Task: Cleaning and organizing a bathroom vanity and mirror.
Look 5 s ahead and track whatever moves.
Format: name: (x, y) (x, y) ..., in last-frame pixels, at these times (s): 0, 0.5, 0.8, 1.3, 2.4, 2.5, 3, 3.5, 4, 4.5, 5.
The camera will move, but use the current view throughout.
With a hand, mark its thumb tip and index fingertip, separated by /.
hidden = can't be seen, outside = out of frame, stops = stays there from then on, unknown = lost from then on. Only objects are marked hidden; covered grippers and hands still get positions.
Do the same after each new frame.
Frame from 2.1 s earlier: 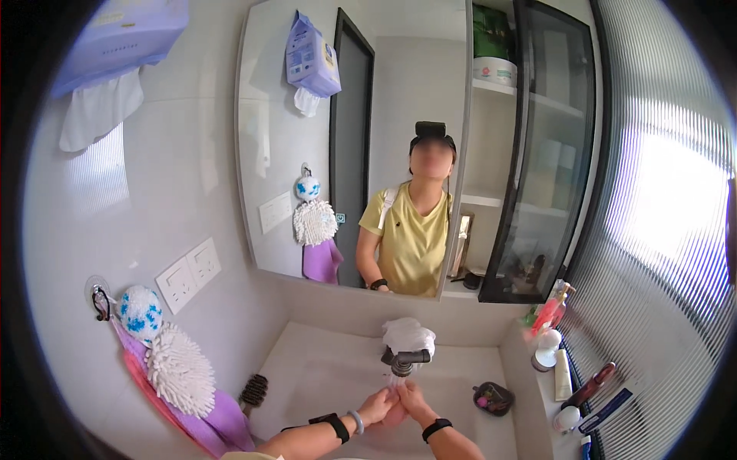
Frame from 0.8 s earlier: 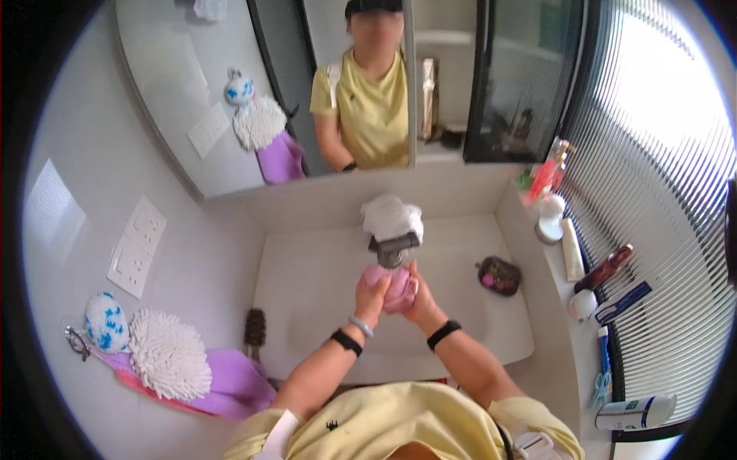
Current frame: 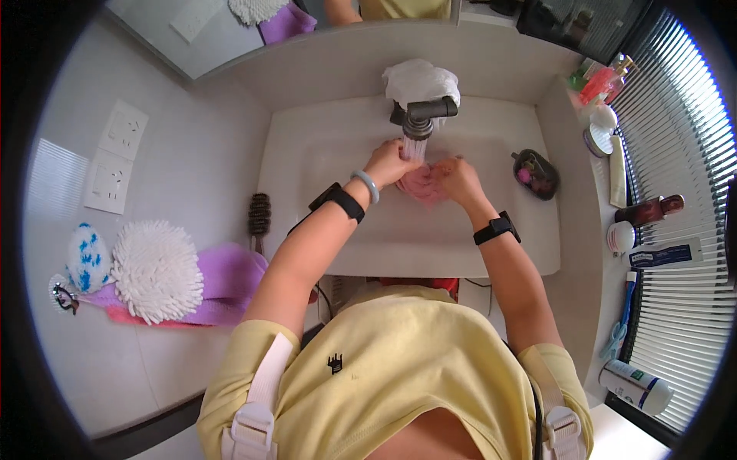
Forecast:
pink cloth: (423, 183) (415, 185) (415, 185) (415, 185) (415, 185) (415, 185) (413, 181) (411, 203) (418, 199) (415, 204) (422, 195)
left hand: (422, 164)/(411, 155) (391, 134)/(394, 132) (383, 124)/(395, 136) (393, 117)/(386, 126) (369, 116)/(378, 120) (367, 115)/(380, 119) (416, 193)/(415, 183) (401, 233)/(408, 199) (406, 202)/(395, 172) (404, 214)/(404, 189) (371, 192)/(376, 178)
right hand: (437, 169)/(437, 166) (420, 208)/(418, 202) (447, 208)/(447, 206) (359, 215)/(369, 205) (365, 245)/(361, 239) (370, 244)/(366, 239) (408, 176)/(409, 172) (413, 221)/(416, 213) (425, 201)/(430, 191) (427, 219)/(430, 217) (464, 165)/(472, 171)

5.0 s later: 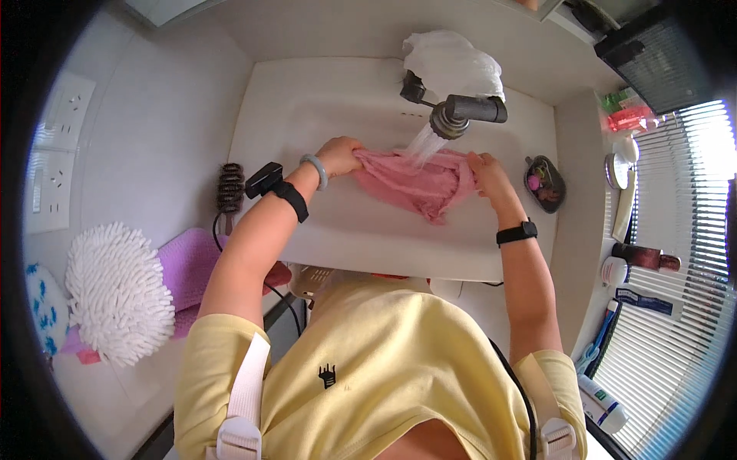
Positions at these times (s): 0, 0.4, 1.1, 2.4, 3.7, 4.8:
pink cloth: (417, 182) (449, 180) (420, 183) (409, 179) (414, 168) (406, 189)
left hand: (359, 170)/(364, 152) (433, 204)/(433, 185) (406, 194)/(409, 181) (393, 171)/(397, 153) (392, 207)/(393, 202) (404, 205)/(408, 184)
right hand: (468, 156)/(473, 162) (465, 231)/(473, 220) (472, 237)/(475, 234) (472, 238)/(475, 237) (474, 238)/(476, 237) (415, 197)/(415, 189)

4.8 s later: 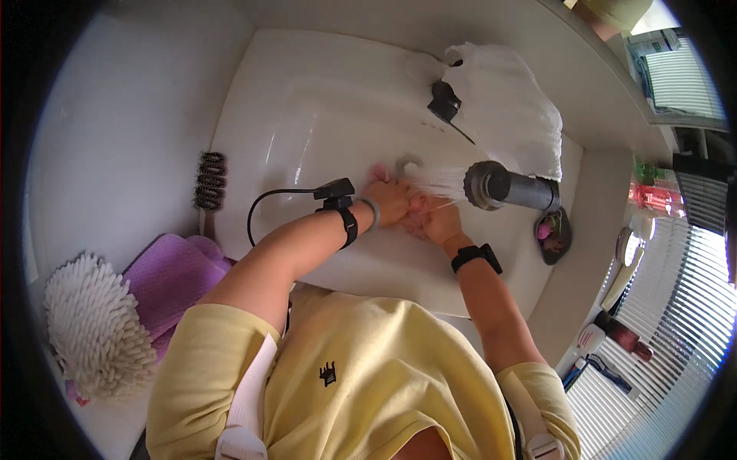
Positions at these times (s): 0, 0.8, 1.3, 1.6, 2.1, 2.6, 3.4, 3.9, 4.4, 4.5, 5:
pink cloth: (412, 205) (389, 171) (419, 185) (421, 210) (412, 179) (406, 169) (417, 168) (427, 203) (434, 200) (439, 202) (424, 209)
left hand: (404, 214)/(414, 191) (345, 170)/(350, 161) (417, 161)/(412, 158) (420, 174)/(431, 177) (397, 163)/(378, 139) (398, 211)/(403, 172) (416, 161)/(436, 134) (411, 173)/(409, 168) (411, 189)/(437, 187) (413, 191)/(439, 188) (410, 217)/(416, 204)
right hand: (418, 209)/(420, 199) (439, 186)/(440, 162) (425, 197)/(428, 190) (438, 166)/(434, 168) (458, 184)/(470, 165) (404, 216)/(422, 184) (428, 184)/(432, 164) (468, 232)/(461, 194) (475, 174)/(441, 168) (484, 173)/(440, 159) (425, 178)/(440, 169)

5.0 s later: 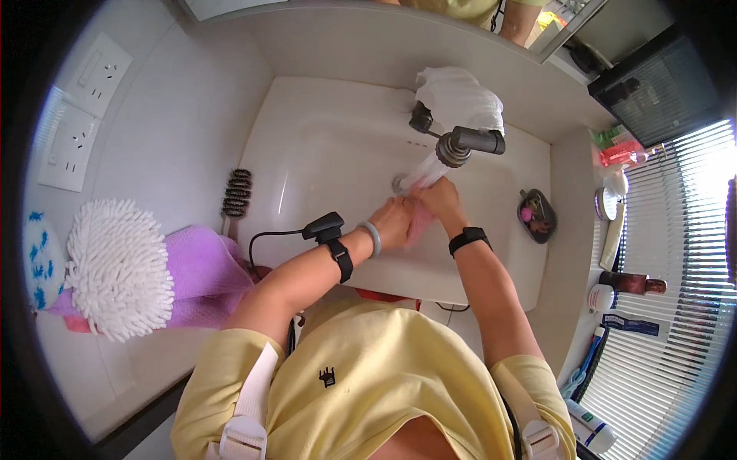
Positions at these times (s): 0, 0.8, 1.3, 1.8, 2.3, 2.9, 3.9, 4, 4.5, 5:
pink cloth: (419, 217) (419, 198) (418, 217) (424, 196) (429, 190) (422, 200) (423, 199) (419, 196) hidden hidden
left hand: (408, 226)/(411, 215) (404, 180)/(426, 176) (437, 213)/(439, 203) (423, 191)/(427, 185) (395, 151)/(432, 164) (406, 174)/(414, 173) (423, 178)/(414, 176) (417, 179)/(409, 175) (449, 242)/(442, 243) (444, 271)/(443, 267)
right hand: (416, 190)/(428, 183) (459, 180)/(464, 173) (417, 177)/(422, 164) (424, 205)/(427, 183) (442, 198)/(449, 196) (431, 192)/(431, 175) (432, 176)/(424, 173) (430, 174)/(420, 168) (419, 202)/(411, 208) (418, 240)/(409, 240)

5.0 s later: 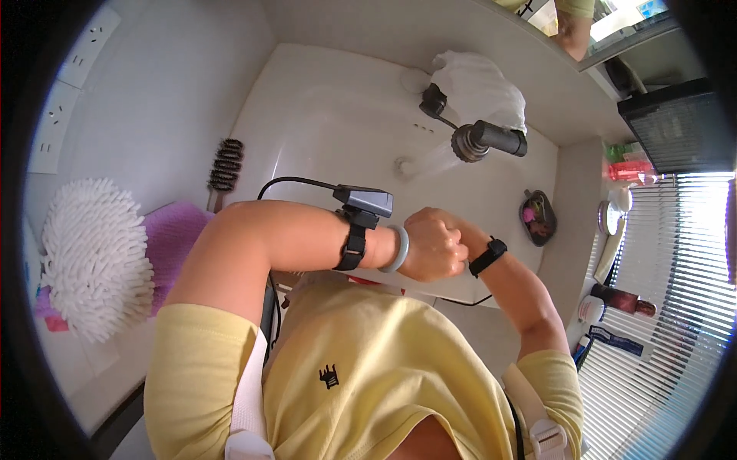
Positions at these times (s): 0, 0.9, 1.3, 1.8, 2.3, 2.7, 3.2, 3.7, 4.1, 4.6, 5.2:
pink cloth: hidden (346, 171) (441, 107) hidden hidden hidden hidden hidden outside hidden outside
left hand: (442, 266)/(441, 261) (366, 122)/(338, 109) (489, 53)/(456, 21) (235, 59)/outside (256, 107)/(267, 80) (260, 121)/(280, 107) (278, 136)/(288, 120) (284, 152)/(304, 141) (290, 90)/(304, 72) (420, 2)/outside (439, 51)/(451, 26)
right hand: (415, 228)/(405, 227) (442, 138)/(442, 126) (489, 231)/(544, 113) unknown

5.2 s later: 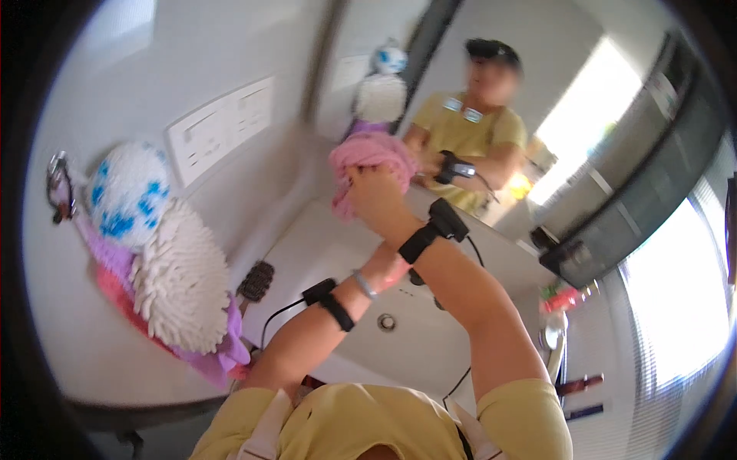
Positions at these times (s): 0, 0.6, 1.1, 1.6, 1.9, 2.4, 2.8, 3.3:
pink cloth: (371, 167) hidden (601, 197) (563, 278) (683, 190) (609, 96) (583, 117) (515, 114)
mirrored cabinet door: (466, 98) (466, 98) (484, 49) (500, 53) (449, 78) (191, 59) (170, 97) (149, 98)
left hand: (422, 242)/(430, 225) (427, 221)/(430, 215) (445, 206)/(452, 208) (430, 238)/(441, 239) (340, 294)/(361, 292) (223, 300)/(239, 304) (217, 298)/(234, 305) (206, 320)/(232, 296)

